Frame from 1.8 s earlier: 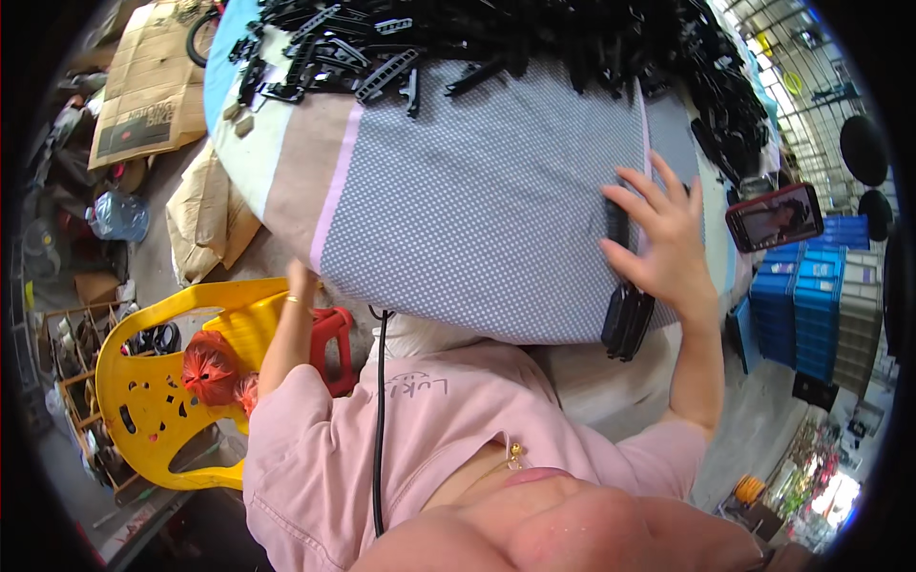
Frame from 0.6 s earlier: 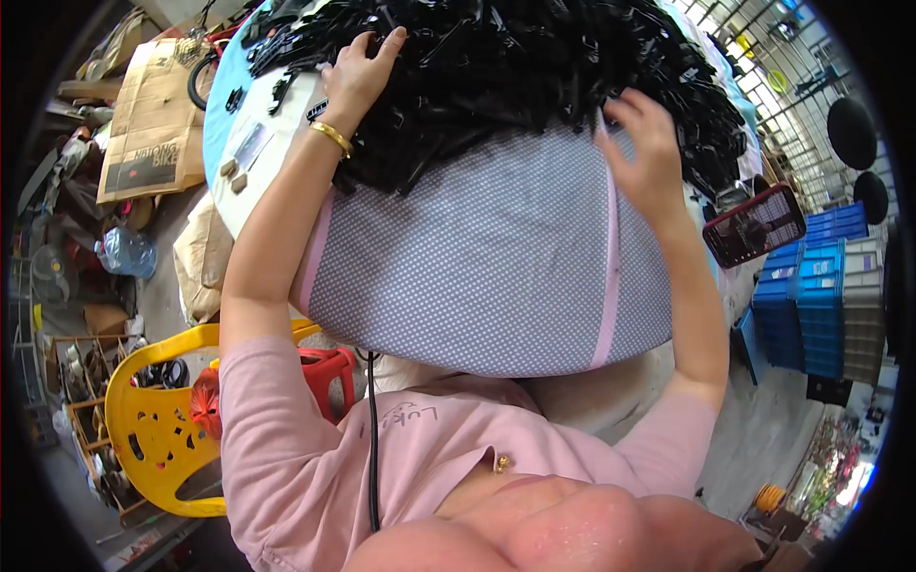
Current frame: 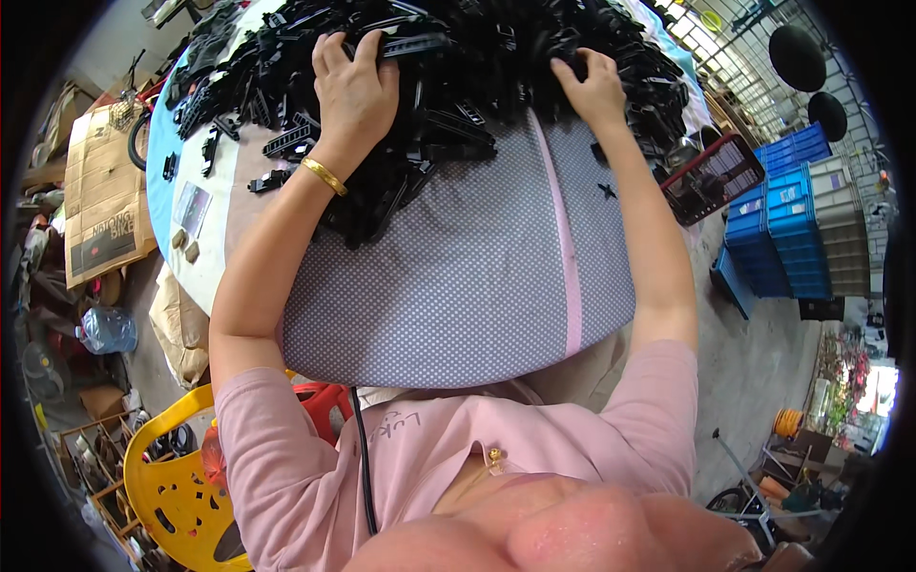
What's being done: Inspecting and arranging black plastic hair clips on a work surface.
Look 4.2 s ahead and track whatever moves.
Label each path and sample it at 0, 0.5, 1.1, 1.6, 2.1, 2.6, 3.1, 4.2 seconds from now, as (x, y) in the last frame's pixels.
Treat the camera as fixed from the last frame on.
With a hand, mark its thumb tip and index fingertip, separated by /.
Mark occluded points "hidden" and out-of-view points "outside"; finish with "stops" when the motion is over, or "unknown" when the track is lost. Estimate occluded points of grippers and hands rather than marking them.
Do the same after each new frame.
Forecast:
black plastic hair clip: hidden (564, 90) (560, 125) (495, 131) (499, 132) (497, 130) (496, 297) (496, 297)
left hand: (389, 62)/(373, 30) (452, 127)/(461, 83) (502, 177)/(488, 157) (482, 142)/(482, 113) (491, 148)/(491, 117) (488, 144)/(495, 107) (486, 188)/(489, 157) (489, 170)/(483, 133)
right hand: (552, 63)/(577, 49) (543, 90)/(560, 75) (542, 144)/(534, 102) (511, 153)/(494, 120) (503, 151)/(504, 111) (509, 162)/(506, 129) (574, 122)/(574, 100) (507, 154)/(493, 123)

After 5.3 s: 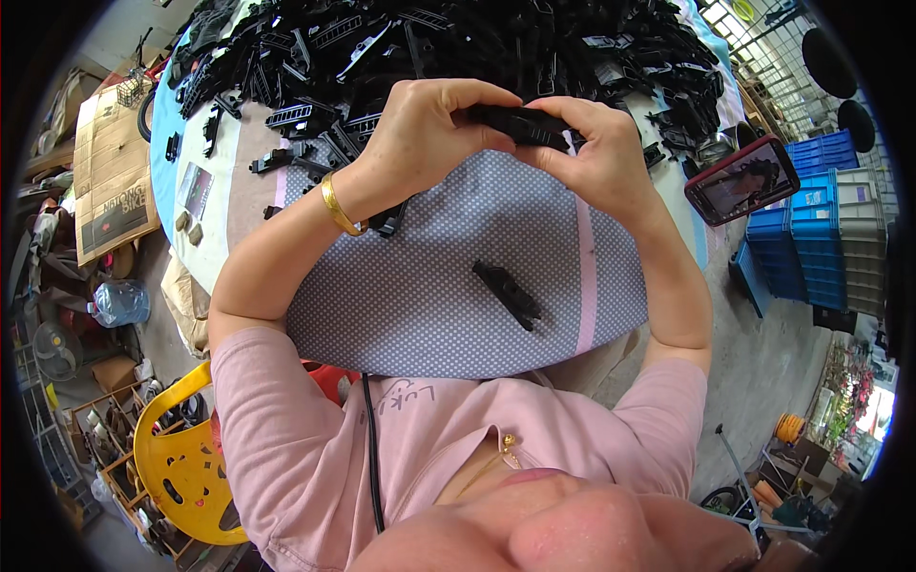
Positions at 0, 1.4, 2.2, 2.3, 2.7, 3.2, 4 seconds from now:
black plastic hair clip: (521, 126) (520, 270) stops
black plastic hair clip: hidden (506, 108) (520, 111) (526, 112) (536, 121) (544, 234) (550, 236)
left hand: (492, 139)/(507, 99) (498, 139)/(508, 94) (506, 114)/(504, 83) (506, 119)/(509, 83) (515, 139)/(526, 93) (536, 240)/(546, 209) (549, 127)/(548, 104)
right hand: (519, 151)/(525, 110) (573, 106)/(570, 58) (518, 133)/(529, 85) (515, 141)/(530, 81) (534, 153)/(535, 105) (616, 128)/(634, 107) (590, 107)/(582, 68)

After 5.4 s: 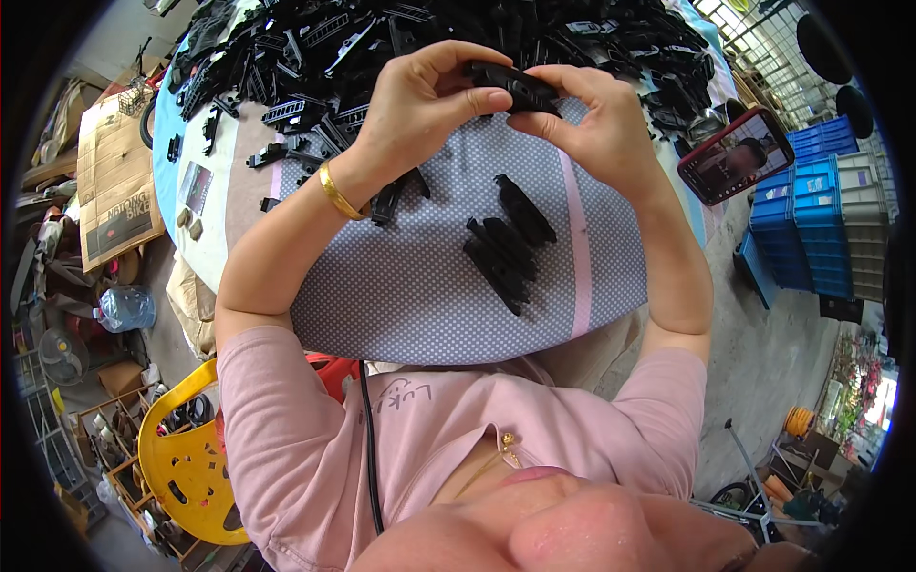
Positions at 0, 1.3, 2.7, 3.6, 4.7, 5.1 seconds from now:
black plastic hair clip: (512, 87) (510, 252) stops
black plastic hair clip: hidden (524, 117) (539, 297) stops
black plastic hair clip: hidden hidden (459, 135) (477, 93) (490, 101) (593, 311)
left hand: (501, 98)/(504, 64) (512, 120)/(501, 97) (385, 208)/(429, 167) (461, 71)/(452, 42) (486, 123)/(496, 84) (502, 236)/(529, 209)
right hand: (515, 126)/(525, 78) (534, 119)/(518, 88) (468, 128)/(447, 110) (508, 102)/(490, 73) (514, 130)/(516, 103) (567, 56)/(573, 32)

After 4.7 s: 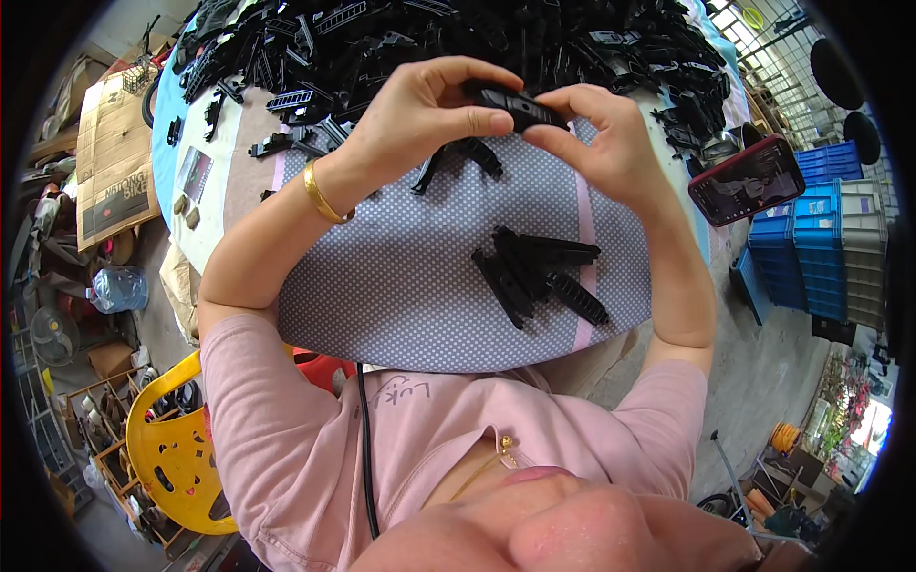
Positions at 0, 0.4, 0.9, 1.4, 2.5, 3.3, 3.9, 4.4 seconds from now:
black plastic hair clip: (515, 109) (600, 331) stops
black plastic hair clip: hidden hidden (568, 87) (520, 119) (547, 243) stops
black plastic hair clip: hidden hidden hidden hidden hidden (497, 117) (516, 126) hidden
left hand: (509, 131)/(521, 90) (514, 247)/(543, 222) (499, 101)/(499, 101) (505, 107)/(503, 113) (505, 195)/(523, 167) (491, 84)/(492, 113) (496, 146)/(511, 108) (520, 261)/(526, 199)
right hand: (535, 140)/(539, 111) (590, 66)/(599, 42) (574, 101)/(570, 55) (529, 144)/(515, 108) (597, 84)/(602, 68) (535, 134)/(518, 109) (530, 158)/(524, 111) (580, 84)/(593, 59)

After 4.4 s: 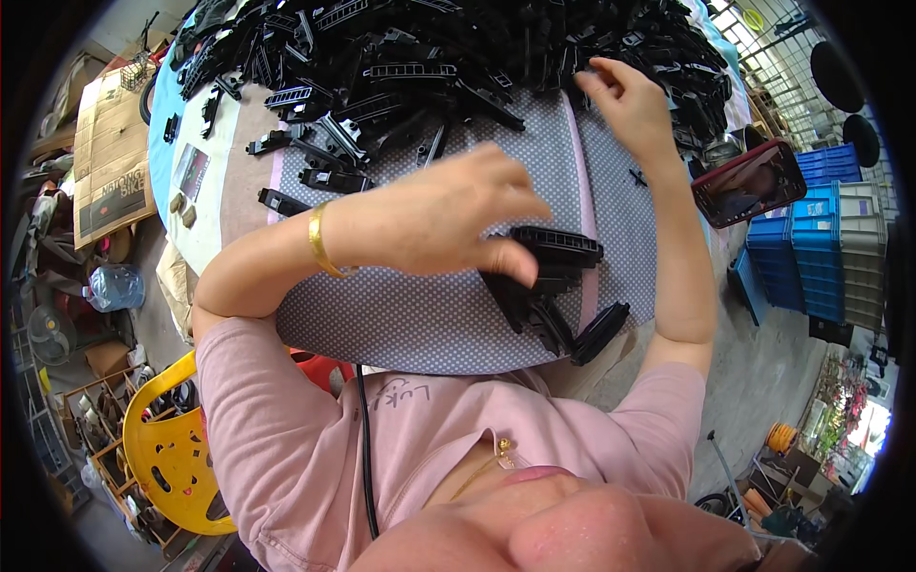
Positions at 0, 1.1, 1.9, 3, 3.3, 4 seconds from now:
black plastic hair clip: hidden (547, 90) (515, 127) (513, 222) stops
black plastic hair clip: hidden hidden hidden (556, 97) (574, 94) (521, 111)
left hand: (519, 263)/(526, 199) (477, 83)/(502, 76) (494, 141)/(506, 103) (462, 119)/(498, 97) (479, 117)/(507, 93) (493, 91)/(514, 74)
right hand: (579, 83)/(591, 57) (568, 78)/(542, 72) (514, 146)/(524, 90) (553, 111)/(558, 76) (565, 96)/(574, 81) (533, 124)/(533, 94)

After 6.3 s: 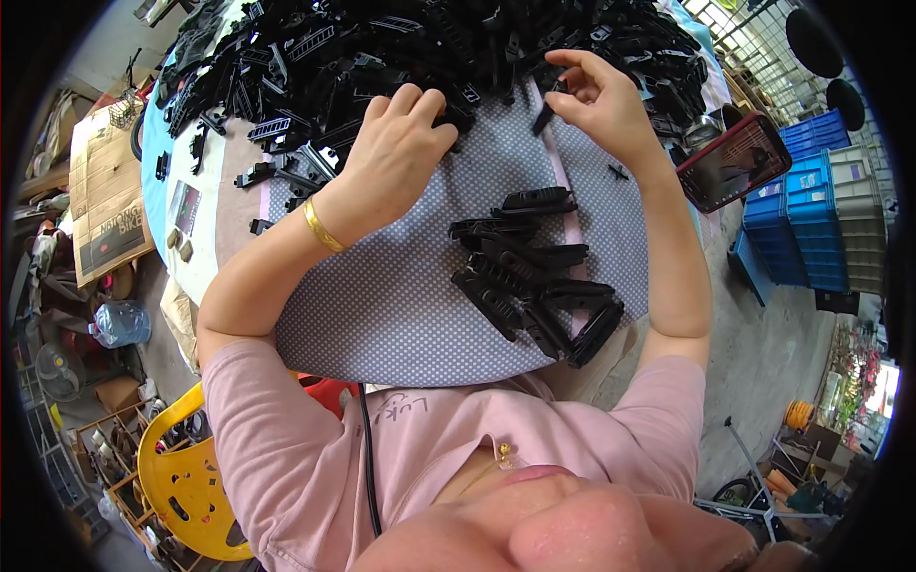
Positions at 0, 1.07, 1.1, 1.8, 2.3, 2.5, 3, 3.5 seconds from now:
black plastic hair clip: (550, 106) (466, 133) (463, 134) (476, 143) (481, 141) (479, 139) (502, 172) (489, 170)
left hand: (421, 145)/(447, 127) (440, 91)/(454, 101) (442, 92)/(456, 103) (465, 158)/(480, 111) (460, 162)/(481, 115) (471, 164)/(484, 117) (493, 186)/(506, 153) (477, 192)/(490, 152)
right hand: (550, 94)/(547, 60) (504, 152)/(481, 120) (501, 153)/(479, 123) (487, 173)/(481, 113) (487, 172)/(489, 122) (488, 169)/(491, 128) (694, 123)/(702, 80) (744, 198)/(737, 179)

